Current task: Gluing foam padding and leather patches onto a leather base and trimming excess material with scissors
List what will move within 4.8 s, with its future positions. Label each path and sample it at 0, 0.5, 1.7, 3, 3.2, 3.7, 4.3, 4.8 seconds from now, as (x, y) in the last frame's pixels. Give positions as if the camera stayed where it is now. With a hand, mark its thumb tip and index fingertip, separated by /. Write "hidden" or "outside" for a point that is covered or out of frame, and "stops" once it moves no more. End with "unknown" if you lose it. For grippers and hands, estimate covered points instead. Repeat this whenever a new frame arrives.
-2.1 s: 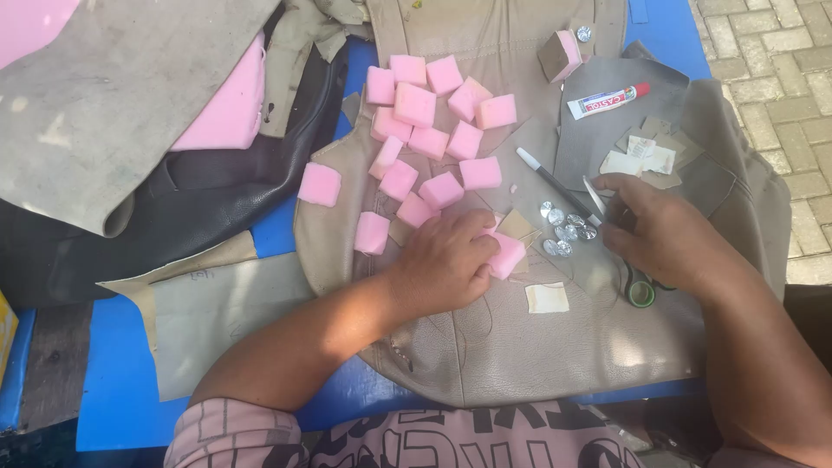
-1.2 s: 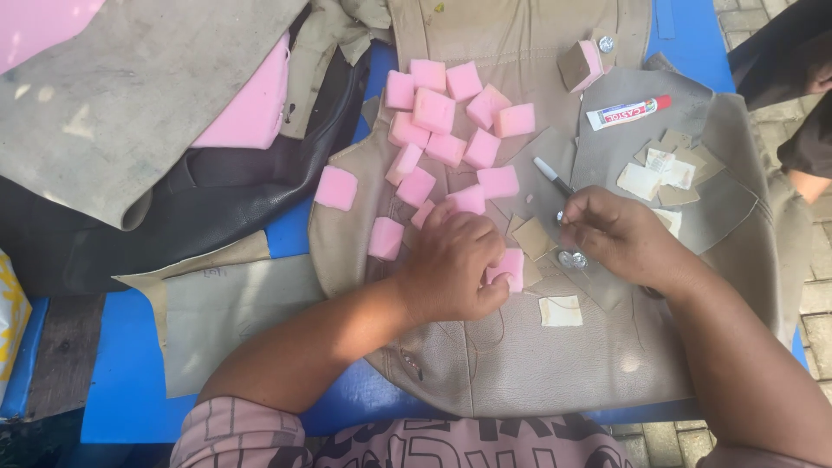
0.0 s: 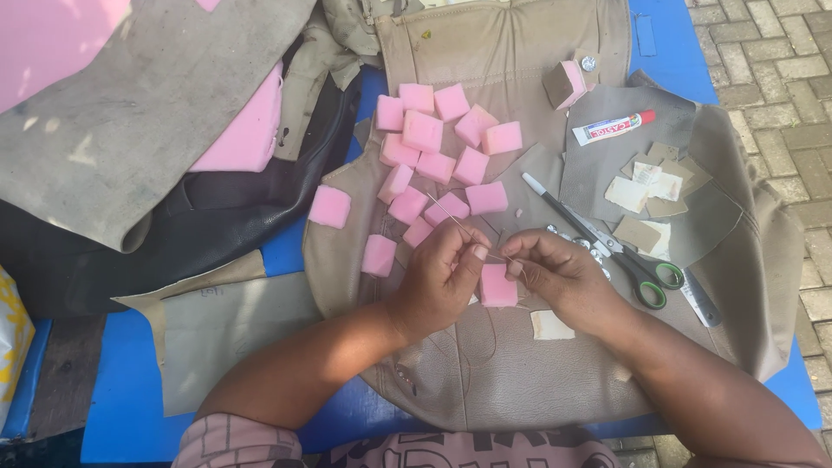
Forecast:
pink foam cube: (498, 285) (498, 285) (479, 267) (470, 276) (469, 277) (484, 288) (490, 291) (508, 300)
needle with brown thread: (501, 257) (509, 251) hidden (530, 294) (526, 290) (516, 281) hidden hidden
small tan leather patch: (514, 256) (514, 256) (514, 256) (514, 256) (543, 268) (529, 272) (530, 289) (530, 289)
left hand: (475, 242)/(483, 248) (474, 241)/(479, 247) (483, 268)/(495, 243) (478, 250)/(463, 265) (473, 236)/(480, 261) (516, 296)/(507, 281) (478, 287)/(502, 266) (490, 305)/(521, 283)
right hand: (513, 262)/(503, 252) (519, 259)/(511, 243) (542, 248)/(536, 218) (562, 279)/(559, 284) (563, 256)/(557, 251) (540, 262)/(544, 264) (579, 240)/(574, 231) (644, 290)/(656, 283)

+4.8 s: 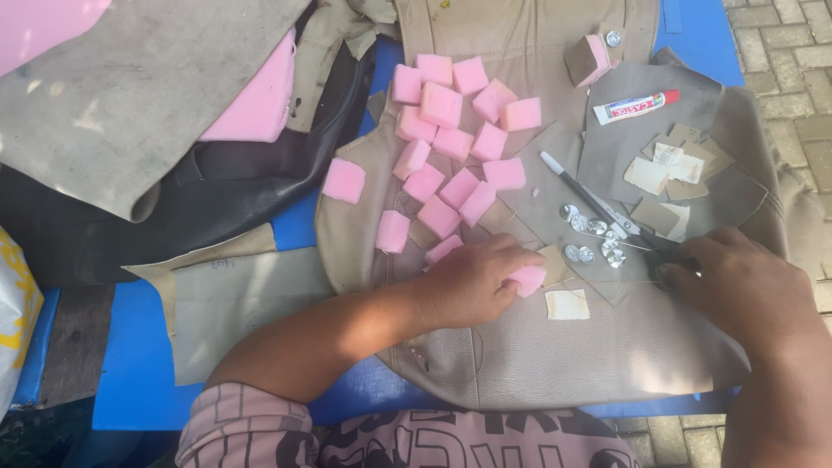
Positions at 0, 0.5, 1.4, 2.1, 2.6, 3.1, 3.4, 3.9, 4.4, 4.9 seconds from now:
scissors with black and green handles: (640, 237) (654, 214) (544, 211) (572, 215) (543, 230) (541, 233) (537, 236) (532, 233) (558, 222) (551, 224)
pink foam cube: (526, 278) (514, 256) stops
pink foam cube: (477, 203) (477, 203) hidden (476, 186) (478, 181) (478, 188) (481, 194) (486, 201) (488, 205) (477, 191)
left hand: (509, 282)/(542, 261) (528, 267)/(537, 234) (524, 198)/(540, 190) (479, 201)/(477, 184) (489, 197)/(486, 162) (492, 202)/(496, 184) (496, 212)/(503, 201) (506, 216)/(510, 204) (491, 214)/(501, 195) (487, 204)/(488, 189)
right hand: (665, 271)/(676, 264) (687, 259)/(711, 246) (638, 239)/(657, 215) (572, 272)/(581, 248) (556, 284)/(581, 247) (558, 288)/(583, 255) (553, 293)/(579, 259) (539, 290)/(578, 260) (552, 274)/(583, 265) (555, 284)/(578, 255)

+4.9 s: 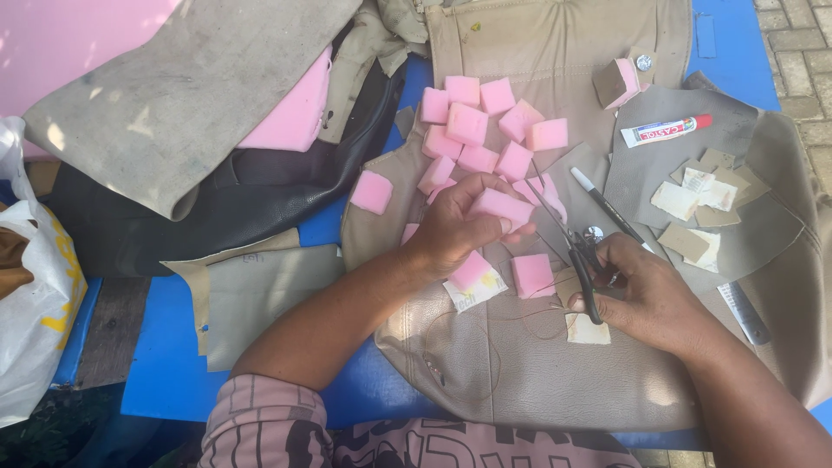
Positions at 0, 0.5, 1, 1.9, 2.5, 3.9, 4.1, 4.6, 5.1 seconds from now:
scissors with black and green handles: (573, 244) (561, 254) (562, 254) (558, 255) (554, 253) (574, 241) (594, 228) (566, 256) (565, 242)
pink foam cube: (501, 209) (495, 194) (500, 198) (499, 205) (505, 216) (514, 225) (497, 213) (493, 209) (534, 216)
left hand: (510, 222)/(512, 207) (513, 217)/(507, 187) (518, 222)/(519, 193) (523, 229)/(522, 220) (529, 238)/(525, 231) (525, 223)/(531, 210) (500, 202)/(515, 191) (513, 225)/(517, 206) (533, 259)/(528, 208)
right hand: (576, 306)/(600, 277) (570, 312)/(595, 281) (572, 317)/(599, 278) (572, 303)/(609, 287) (560, 309)/(604, 290) (560, 284)/(582, 284) (587, 297)/(589, 270) (578, 317)/(600, 288) (593, 296)/(617, 261)

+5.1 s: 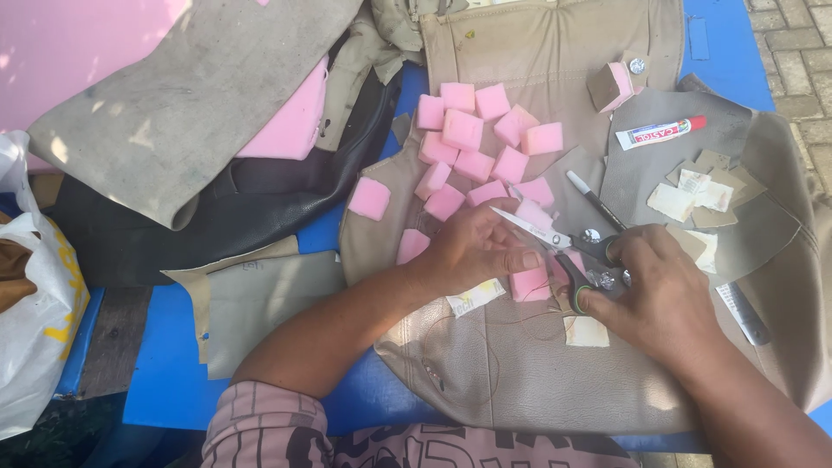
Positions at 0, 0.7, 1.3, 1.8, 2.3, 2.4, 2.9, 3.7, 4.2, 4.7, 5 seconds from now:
scissors with black and green handles: (562, 243) (565, 246) (623, 200) (626, 193) (573, 247) (564, 254) (567, 264) (568, 266) (564, 267) (559, 269) (591, 252)
pink foam cube: (530, 218) (595, 255) stops
pink foam cube: (542, 138) (542, 138) (542, 138) (570, 132) (496, 215) (502, 215) (499, 223) (503, 230) (500, 230) (505, 238) (518, 247)
gray leather offcut: (269, 309) (269, 309) (269, 309) (267, 331) stops
tan leather offcut: (230, 259) (230, 259) (230, 259) (237, 270) stops
left hand: (528, 260)/(523, 210) (524, 233)/(535, 199) (509, 141)/(532, 121) (558, 145)/(565, 124) (508, 227)/(509, 195) (512, 233)/(509, 194) (515, 238)/(520, 211) (516, 245)/(519, 221) (517, 241)/(522, 227) (525, 255)/(531, 234) (527, 263)/(534, 235)
right hand: (590, 297)/(613, 262) (602, 287)/(639, 256) (637, 264)/(667, 235) (648, 257)/(675, 235) (585, 316)/(606, 275) (583, 322)/(600, 276) (594, 317)/(611, 291) (589, 332)/(603, 285) (591, 318)/(616, 298) (591, 313)/(616, 301) (592, 317)/(600, 294)

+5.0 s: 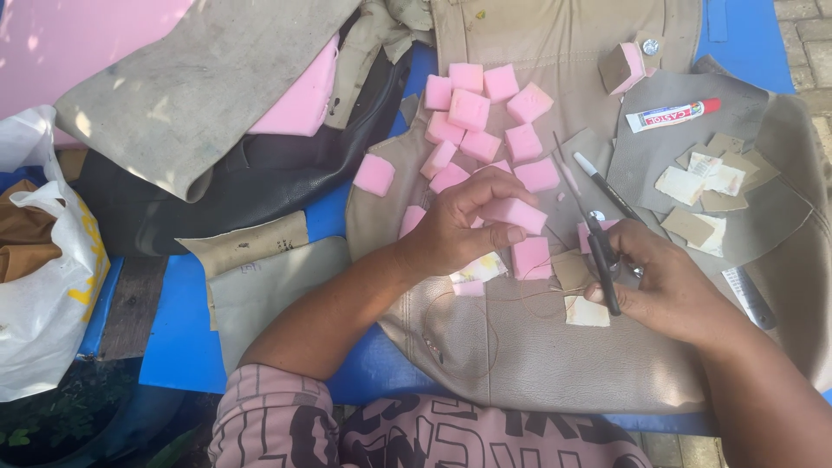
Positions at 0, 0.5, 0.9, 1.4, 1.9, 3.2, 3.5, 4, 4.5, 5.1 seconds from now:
scissors with black and green handles: (591, 227) (565, 240) (562, 238) (562, 238) (570, 236) (553, 240) (552, 242) (550, 241) (550, 243) (566, 244)
pink foam cube: (515, 216) (508, 205) (499, 205) (504, 209) (509, 210) (495, 190) (488, 192) (488, 199) (496, 210) (506, 222)
left hand: (523, 232)/(530, 204) (518, 229)/(511, 187) (515, 223)/(506, 182) (516, 226)/(515, 186) (516, 231)/(516, 186) (509, 208)/(500, 174) (506, 202)/(498, 176) (507, 204)/(509, 191) (514, 216)/(515, 207) (518, 228)/(521, 211)
right hand: (589, 291)/(599, 270) (592, 299)/(608, 268) (590, 290)/(613, 274) (579, 290)/(613, 276) (575, 300)/(605, 276) (555, 303)/(593, 278) (551, 299)/(596, 287) (555, 300)/(565, 299) (561, 291)/(583, 301) (563, 294)/(599, 300)

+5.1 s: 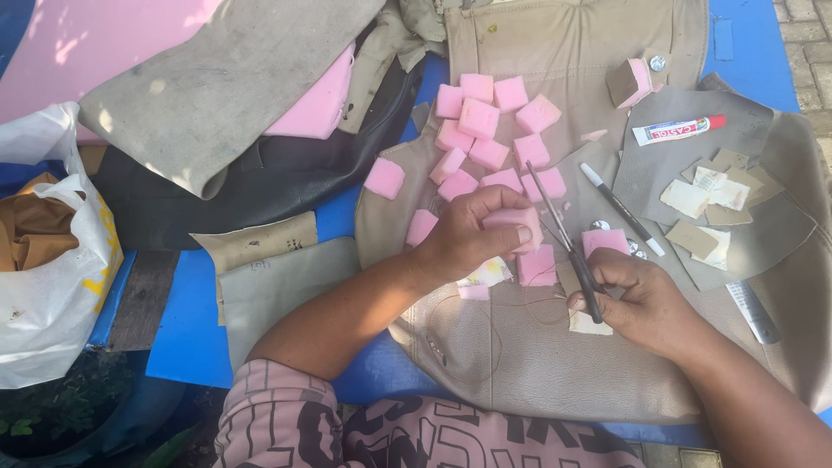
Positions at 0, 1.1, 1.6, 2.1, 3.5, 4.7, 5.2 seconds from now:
scissors with black and green handles: (572, 251) (622, 230) (609, 235) (547, 245) (529, 257) (563, 246) (554, 259)
pink foam cube: (514, 227) (558, 233) stops
pink foam cube: hidden hidden hidden (467, 197) (486, 226) (443, 242) (443, 242)
pink foam cube: (383, 178) (383, 178) (383, 178) (383, 178) (383, 178) hidden (413, 174)
gray leather offcut: (283, 294) (242, 314) (239, 302) stops
left hand: (526, 233)/(528, 217) (467, 229)/(492, 207) (468, 229)/(478, 225) (473, 205)/(474, 180) (499, 239)/(501, 222) (382, 186)/(421, 167) (435, 173)/(442, 150)
right hand: (568, 299)/(603, 307) (623, 300)/(602, 296) (596, 302)/(577, 270) (548, 313)/(573, 294) (528, 312)/(566, 311) (552, 305)/(566, 303) (546, 318)/(556, 305)

